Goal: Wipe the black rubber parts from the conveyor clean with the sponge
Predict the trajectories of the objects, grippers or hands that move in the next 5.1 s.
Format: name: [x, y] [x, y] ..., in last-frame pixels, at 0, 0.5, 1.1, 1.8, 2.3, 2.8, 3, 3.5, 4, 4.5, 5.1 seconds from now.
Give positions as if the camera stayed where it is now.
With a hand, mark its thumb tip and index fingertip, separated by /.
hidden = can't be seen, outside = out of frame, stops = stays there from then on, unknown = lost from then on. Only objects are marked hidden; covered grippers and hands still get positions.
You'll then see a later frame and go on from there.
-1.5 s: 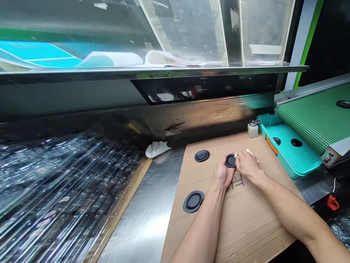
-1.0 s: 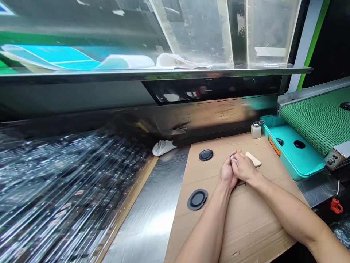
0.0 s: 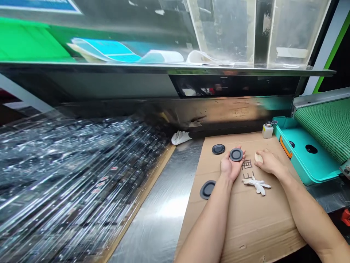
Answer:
black rubber disc: [236, 155] [243, 154] [240, 154] [232, 153] [244, 159] [248, 162] [249, 162] [241, 158] [243, 155] [242, 159] [243, 158]
cream half-round sponge: [259, 157] [241, 156] [261, 150] stops
small white cloth: [257, 185] [257, 185] [257, 185] [257, 185] [245, 154] [248, 157] [248, 159] [250, 162] hidden hidden [245, 154]
left hand: [229, 151]/[235, 146] [237, 151]/[244, 149] [233, 150]/[244, 148] [225, 148]/[236, 147] [237, 146]/[248, 153] [245, 150]/[252, 162] [246, 150]/[252, 163] [236, 149]/[247, 154] [240, 151]/[249, 148] [239, 149]/[248, 147] [238, 152]/[245, 149]
right hand: [256, 161]/[257, 153] [243, 159]/[240, 155] [259, 153]/[260, 151] [245, 175]/[247, 172] [248, 154]/[244, 153] [251, 156]/[251, 160] [251, 156]/[251, 160] [252, 155]/[251, 157] [241, 163]/[236, 161] [243, 158]/[238, 158] [247, 156]/[243, 155]

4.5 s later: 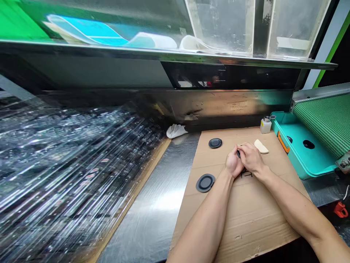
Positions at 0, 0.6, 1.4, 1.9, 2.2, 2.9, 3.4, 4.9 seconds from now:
black rubber disc: [239, 153] [240, 153] [233, 150] [239, 149] [238, 151] [251, 153] [238, 156] [207, 189]
cream half-round sponge: [261, 147] [261, 147] [254, 144] [238, 151] [258, 145] [255, 143] [254, 147] [282, 141]
small white cloth: hidden [241, 148] [253, 179] stops
left hand: [237, 144]/[245, 142] [235, 146]/[242, 144] [226, 146]/[234, 142] [232, 145]/[240, 144] [235, 144]/[240, 142] [247, 148]/[243, 138] [246, 156]/[243, 151] [213, 196]/[216, 181]
right hand: [240, 153]/[235, 152] [244, 150]/[240, 150] [253, 148]/[252, 146] [241, 158]/[238, 154] [255, 149]/[256, 146] [257, 150]/[255, 145] [255, 149]/[257, 144] [258, 146]/[258, 141]

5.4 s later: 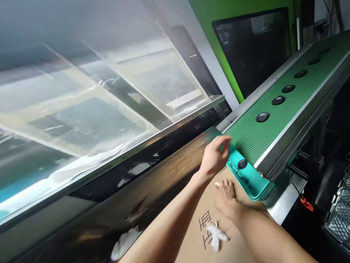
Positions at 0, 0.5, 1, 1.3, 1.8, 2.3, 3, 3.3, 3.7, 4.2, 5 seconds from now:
black rubber disc: [262, 117] [248, 125] [190, 214] [192, 217] [191, 220] [189, 219] [193, 216] [195, 216] [193, 218] [194, 217] [196, 213]
cream half-round sponge: [218, 184] [206, 193] [190, 204] [179, 217] [177, 227] [177, 225] [188, 232] [188, 230] [184, 223] [187, 221] [202, 197]
left hand: [231, 142]/[234, 139] [246, 130]/[244, 126] [189, 214]/[187, 212] [186, 211]/[191, 205] [186, 211]/[191, 207] [185, 213]/[190, 208] [187, 213]/[194, 206] stops
right hand: [218, 194]/[216, 189] [217, 201]/[210, 194] [197, 207]/[197, 198] [191, 218]/[190, 206] [192, 221]/[189, 213] [191, 221]/[190, 214] [196, 221]/[196, 219] [198, 216]/[197, 215] [193, 214]/[195, 206] [196, 211]/[202, 202] [207, 190]/[215, 182]

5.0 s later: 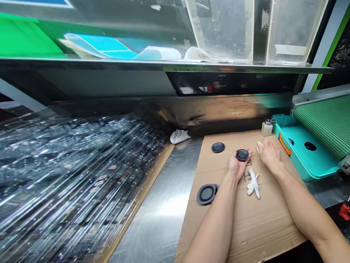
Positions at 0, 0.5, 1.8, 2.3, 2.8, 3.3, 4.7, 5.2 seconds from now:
cream half-round sponge: [259, 147] [268, 149] stops
small white cloth: [253, 183] [256, 165] [247, 166] [246, 161] [245, 158] hidden hidden [252, 147]
left hand: [236, 150]/[243, 149] [230, 149]/[241, 147] [244, 151]/[247, 151] [240, 151]/[249, 149] [240, 151]/[249, 149] [239, 150]/[247, 146] [233, 150]/[241, 145] [238, 148]/[246, 148]
right hand: [259, 144]/[264, 143] [250, 159]/[254, 164] [249, 150]/[248, 153] [242, 160]/[239, 161] [246, 159]/[246, 160] [242, 161]/[240, 162] [249, 162]/[250, 166] [253, 149]/[252, 148]

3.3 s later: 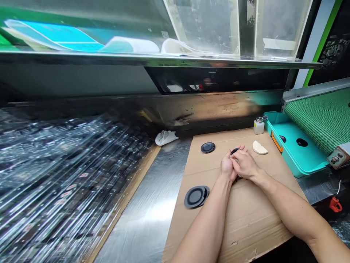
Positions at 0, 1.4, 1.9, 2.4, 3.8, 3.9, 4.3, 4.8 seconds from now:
small white cloth: hidden hidden [244, 145] [244, 150] [234, 150] [229, 154] [240, 154] [255, 166]
right hand: [233, 160]/[232, 161] [241, 161]/[242, 164] [244, 147]/[243, 146] [241, 151]/[240, 151] [234, 154]/[233, 155] [233, 157]/[232, 159] [240, 156]/[238, 158] [246, 152]/[249, 155]

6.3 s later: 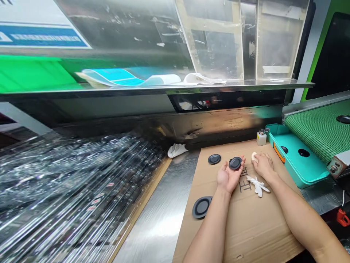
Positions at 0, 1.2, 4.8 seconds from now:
small white cloth: [258, 186] [247, 164] [251, 189]
left hand: [227, 161]/[236, 155] [240, 157]/[243, 155] [337, 126]/[331, 120]
right hand: [254, 161]/[255, 159] [245, 156]/[244, 156] [252, 162]/[249, 158]

